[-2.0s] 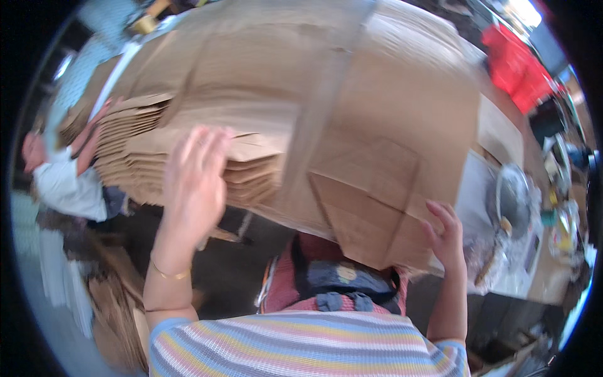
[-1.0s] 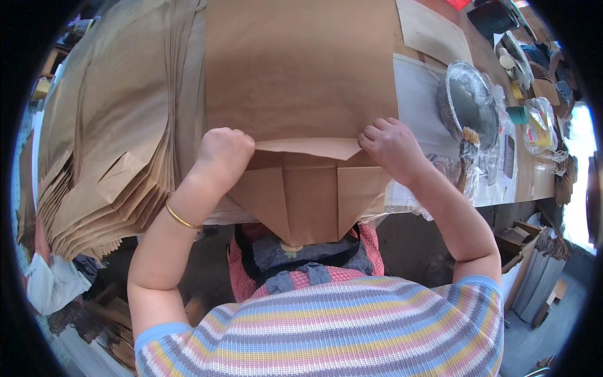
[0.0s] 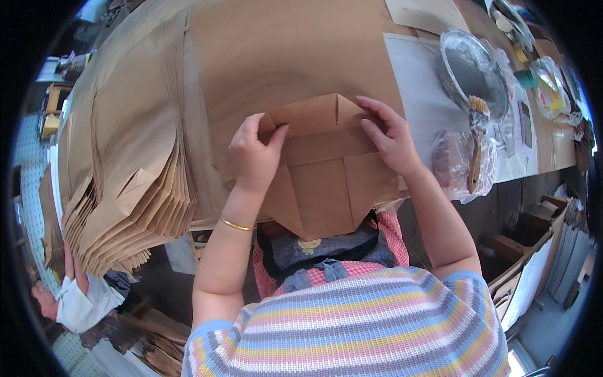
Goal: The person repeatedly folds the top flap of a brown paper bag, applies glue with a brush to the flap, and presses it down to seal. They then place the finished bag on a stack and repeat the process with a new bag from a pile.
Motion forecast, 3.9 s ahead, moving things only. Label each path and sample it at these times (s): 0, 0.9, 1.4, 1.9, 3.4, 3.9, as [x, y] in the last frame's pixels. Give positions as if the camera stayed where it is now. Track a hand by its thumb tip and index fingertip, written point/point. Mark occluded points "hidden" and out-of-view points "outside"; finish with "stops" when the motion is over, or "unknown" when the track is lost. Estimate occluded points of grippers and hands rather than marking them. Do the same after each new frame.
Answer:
brown paper bag: [300, 90] [293, 87] [297, 92] [297, 88] [287, 77] [303, 71]
left hand: [284, 129]/[264, 115] [283, 112]/[277, 110] [306, 146]/[301, 148] [258, 184]/[258, 145] [265, 169]/[251, 169] [274, 196]/[269, 150]
right hand: [364, 123]/[360, 106] [317, 118]/[316, 114] [361, 185]/[355, 154] [389, 158]/[374, 122] [349, 135]/[353, 129] [484, 176]/[476, 154]

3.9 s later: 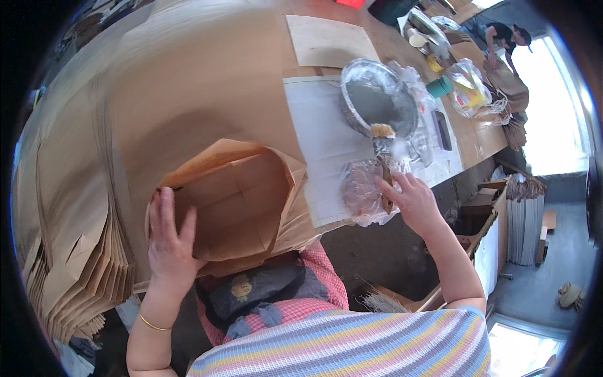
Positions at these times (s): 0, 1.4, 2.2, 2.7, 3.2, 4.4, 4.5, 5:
brown paper bag: [209, 132] [190, 144] [196, 143] [188, 146] [193, 147] [198, 140] [198, 140] [198, 148]
glue brush with wooden handle: [384, 165] [196, 194] [244, 198] [233, 180] [238, 192] [263, 159] [280, 132] [240, 135]
left hand: [200, 253]/[187, 211] [210, 249]/[171, 181] [196, 255]/[184, 229] [192, 237]/[184, 232] [188, 223]/[182, 220] [187, 201]/[189, 201] stops
right hand: [398, 193]/[384, 176] [193, 192]/[197, 197] [274, 199]/[265, 190] [252, 178]/[245, 172] [254, 183]/[252, 180] [294, 145]/[284, 140] [306, 132]/[290, 124] [278, 132]/[254, 128]

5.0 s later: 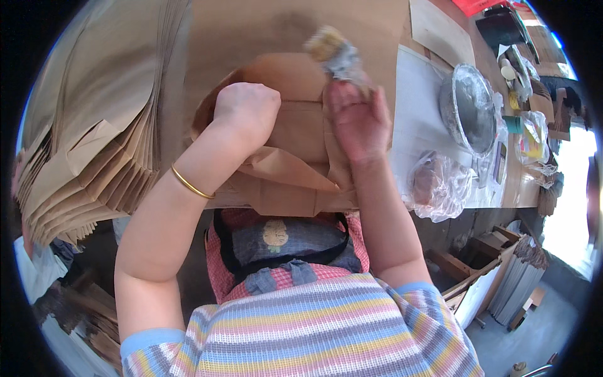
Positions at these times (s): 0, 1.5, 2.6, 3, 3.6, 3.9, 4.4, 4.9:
brown paper bag: [292, 66] [287, 69] [297, 63] [291, 56] [299, 68] [299, 52] [299, 48] [296, 29]
glue brush with wooden handle: [349, 74] [319, 85] [330, 226] [265, 187] [328, 222] [378, 161] [361, 47] [299, 41]
left hand: [255, 113]/[256, 115] [256, 169]/[245, 128] [260, 129]/[261, 88] [255, 110]/[262, 93] [253, 109]/[260, 91] [250, 114]/[260, 92] [252, 116]/[256, 93] [254, 114]/[249, 98]
right hand: [383, 89]/[360, 73] [358, 87]/[331, 79] [330, 237]/[322, 222] [277, 201]/[259, 182] [328, 228]/[323, 217] [369, 166]/[367, 155] [352, 43]/[352, 46] [294, 45]/[299, 41]

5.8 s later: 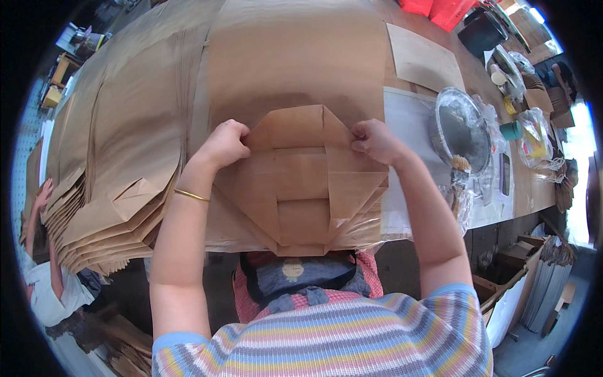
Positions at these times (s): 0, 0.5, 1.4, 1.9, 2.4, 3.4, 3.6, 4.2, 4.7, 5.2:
brown paper bag: [297, 104] [300, 118] [299, 120] [299, 122] [299, 113] [134, 90] [104, 139] [137, 133] stops
brown paper bag: hidden hidden hidden hidden hidden [293, 92] [288, 97] [295, 106] [299, 117] [301, 120]
left hand: [240, 156]/[245, 145] [248, 189]/[258, 170] [254, 232]/[261, 213] [266, 181]/[255, 184] [276, 187]/[261, 172] [128, 166]/[131, 142] [93, 215]/[96, 188] [237, 164]/[237, 153] [239, 162]/[236, 154] [267, 197]/[270, 165]
right hand: [355, 148]/[352, 138] [361, 193]/[340, 174] [358, 220]/[355, 210] [341, 181]/[351, 183] [334, 183]/[346, 167] [336, 200]/[330, 183] [328, 206]/[322, 193] [358, 169]/[361, 150] [361, 165]/[362, 156] [336, 188]/[327, 161]

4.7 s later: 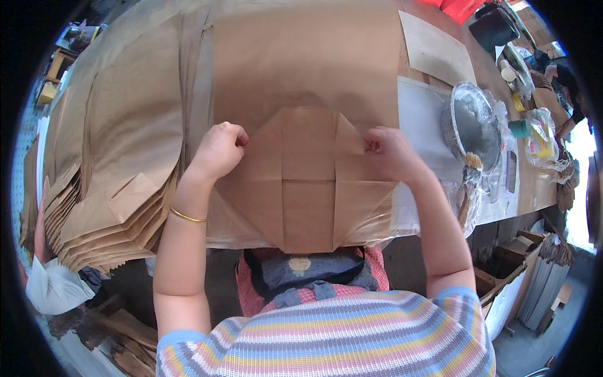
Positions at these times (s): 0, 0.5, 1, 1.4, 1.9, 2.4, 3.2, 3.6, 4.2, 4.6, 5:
brown paper bag: [306, 104] [309, 108] [306, 105] [304, 113] [305, 104] [306, 105] [303, 104] [309, 100] [309, 102] [310, 100] [313, 88]
glue brush with wooden handle: [469, 188] [469, 188] [469, 188] [469, 188] [469, 188] [469, 188] [469, 188] [469, 188] [469, 188] [469, 188] [489, 149]
left hand: [242, 152]/[238, 143] [272, 189]/[275, 155] [267, 184]/[255, 137] [280, 144]/[268, 127] [273, 119]/[277, 110] [288, 110]/[278, 107] [248, 184]/[254, 160] [264, 192]/[282, 166] [275, 172]/[268, 170] [273, 176]/[264, 172] [261, 216]/[268, 179]
right hand: [370, 156]/[372, 147] [344, 180]/[336, 151] [353, 180]/[355, 144] [369, 148]/[372, 133] [270, 171]/[275, 171] [330, 204]/[328, 196] [366, 193]/[362, 164] [380, 194]/[373, 176] [353, 173]/[359, 163] [437, 203]/[434, 188] [487, 147]/[484, 148]

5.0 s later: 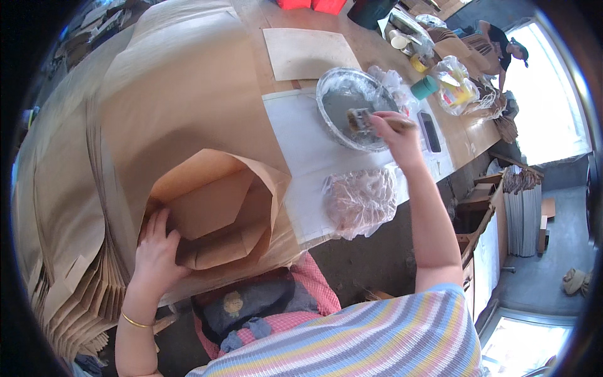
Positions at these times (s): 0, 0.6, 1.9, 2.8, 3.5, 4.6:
brown paper bag: [188, 141] [192, 136] [187, 161] [189, 161] [187, 150] [184, 157]
glue brush with wooden handle: [379, 122] [386, 130] [265, 202] [229, 208] [271, 132] [217, 188]
left hand: [183, 271]/[176, 237] [193, 263]/[167, 205] [188, 262]/[177, 234] [181, 223]/[174, 222] [183, 213]/[186, 213] [202, 236]/[182, 203]
right hand: [375, 121]/[374, 123] [392, 128]/[387, 126] [266, 201]/[261, 197] [220, 206]/[224, 210] [295, 141]/[274, 132] [236, 174]/[218, 176]

